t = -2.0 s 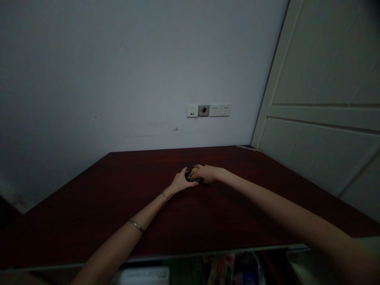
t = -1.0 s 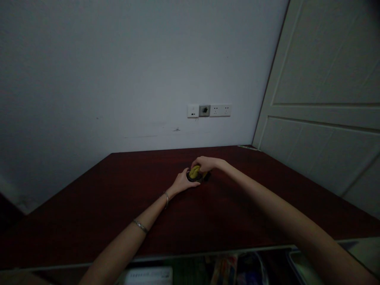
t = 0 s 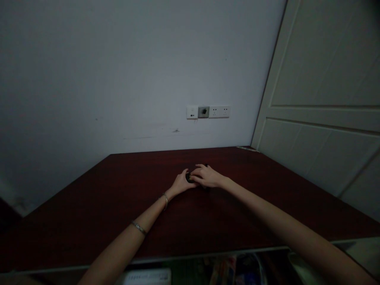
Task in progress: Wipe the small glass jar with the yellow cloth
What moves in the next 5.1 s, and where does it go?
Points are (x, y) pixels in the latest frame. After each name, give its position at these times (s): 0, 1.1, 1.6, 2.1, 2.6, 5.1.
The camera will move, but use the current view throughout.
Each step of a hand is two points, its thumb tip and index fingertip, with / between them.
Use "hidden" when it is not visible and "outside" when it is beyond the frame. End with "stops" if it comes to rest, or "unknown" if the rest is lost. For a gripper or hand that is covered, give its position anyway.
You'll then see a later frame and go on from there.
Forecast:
yellow cloth: hidden (195, 177) (199, 180) (199, 175) (207, 167) (192, 172)

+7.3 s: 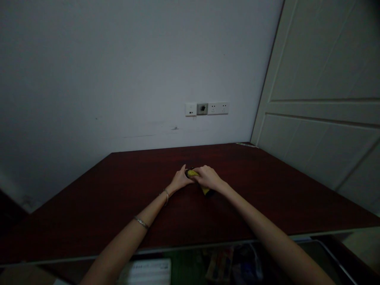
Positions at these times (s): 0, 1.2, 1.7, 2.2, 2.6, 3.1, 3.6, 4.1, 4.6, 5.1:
yellow cloth: (198, 179) (196, 169) (191, 168) (180, 157) (190, 167) (189, 170) (189, 172) (190, 173) (192, 174) (197, 177)
left hand: (196, 182)/(187, 164) (188, 165)/(187, 159) (191, 166)/(189, 163) (179, 160)/(180, 154) (184, 170)/(192, 164) (183, 172)/(193, 167) (182, 175)/(192, 169) (181, 180)/(191, 167) (183, 182)/(191, 163) (192, 184)/(192, 161)
right hand: (193, 176)/(193, 177) (202, 162)/(204, 160) (200, 164)/(200, 159) (194, 180)/(199, 162) (192, 183)/(196, 164) (192, 183)/(196, 168) (192, 183)/(195, 169) (192, 184)/(195, 169) (192, 183)/(195, 169) (195, 181)/(195, 170)

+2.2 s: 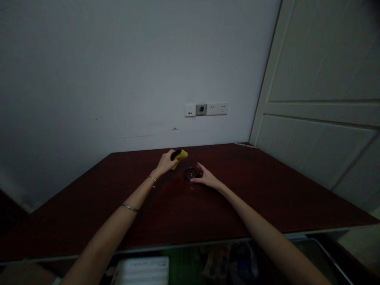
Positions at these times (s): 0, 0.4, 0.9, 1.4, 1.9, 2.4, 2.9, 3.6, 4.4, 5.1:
yellow cloth: (179, 157) (188, 167) (188, 170) (187, 172) (188, 173) (190, 174) (195, 177) (188, 160) (209, 163) (188, 168)
left hand: (177, 160)/(178, 154) (183, 170)/(190, 164) (182, 172)/(191, 167) (181, 175)/(191, 169) (179, 180)/(190, 167) (181, 182)/(190, 163) (190, 183)/(190, 162) (188, 160)/(183, 146) (191, 175)/(182, 160) (193, 181)/(188, 165)
right hand: (192, 180)/(197, 162) (190, 183)/(194, 164) (190, 183)/(194, 168) (190, 183)/(194, 169) (190, 183)/(193, 169) (191, 183)/(193, 169) (193, 181)/(193, 170) (194, 173)/(195, 159) (208, 160)/(209, 155) (191, 167)/(183, 167)

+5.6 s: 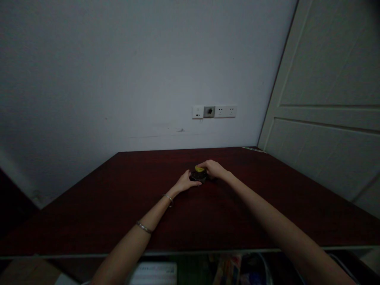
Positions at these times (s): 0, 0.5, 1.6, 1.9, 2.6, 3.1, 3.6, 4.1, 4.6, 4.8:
yellow cloth: (201, 169) (205, 173) (205, 172) (211, 169) (193, 158) (197, 168) (194, 169) (192, 171) (192, 176) (192, 175)
left hand: (200, 184)/(195, 172) (200, 184)/(192, 170) (201, 184)/(195, 169) (199, 183)/(190, 165) (193, 157)/(194, 151) (193, 169)/(201, 167) (189, 170)/(199, 170) (186, 173)/(194, 173) (187, 179)/(192, 181) (188, 181)/(194, 183)
right hand: (208, 171)/(196, 168) (212, 179)/(205, 175) (204, 171)/(199, 164) (211, 163)/(209, 160) (211, 165)/(211, 156) (197, 185)/(198, 169) stops

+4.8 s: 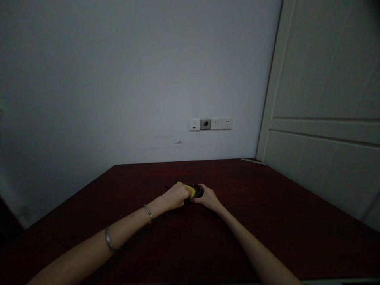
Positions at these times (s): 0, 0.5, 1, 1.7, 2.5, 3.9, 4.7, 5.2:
yellow cloth: (189, 190) (185, 200) (184, 179) (197, 188) (209, 181) (213, 181) (204, 188) (201, 187)
small glass jar: (197, 191) (197, 190) (197, 191) (193, 193) (193, 193) (189, 182) (191, 187) (190, 189)
left hand: (184, 197)/(190, 199) (186, 192)/(191, 192) (182, 174)/(183, 169) (195, 183)/(195, 176) (195, 207)/(188, 180) (195, 188)/(189, 181) (197, 197)/(192, 182) (197, 199)/(193, 179)
right hand: (192, 201)/(196, 186) (192, 201)/(196, 185) (194, 200)/(199, 180) (197, 185)/(196, 178) (208, 176)/(209, 174) (212, 175)/(212, 174) (202, 185)/(200, 177) (197, 182)/(195, 174)

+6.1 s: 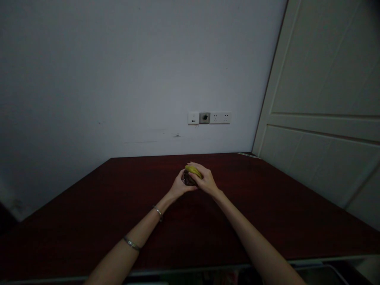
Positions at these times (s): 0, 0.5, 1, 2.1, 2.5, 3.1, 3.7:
yellow cloth: (194, 172) (199, 174) (196, 174) (201, 176) (200, 176) (201, 176) (195, 176)
right hand: (191, 174)/(187, 166) (195, 167)/(192, 165) (192, 175)/(189, 168) (197, 169)/(195, 166) (197, 169)/(194, 166) (199, 166)/(197, 163) (193, 179)/(188, 169)

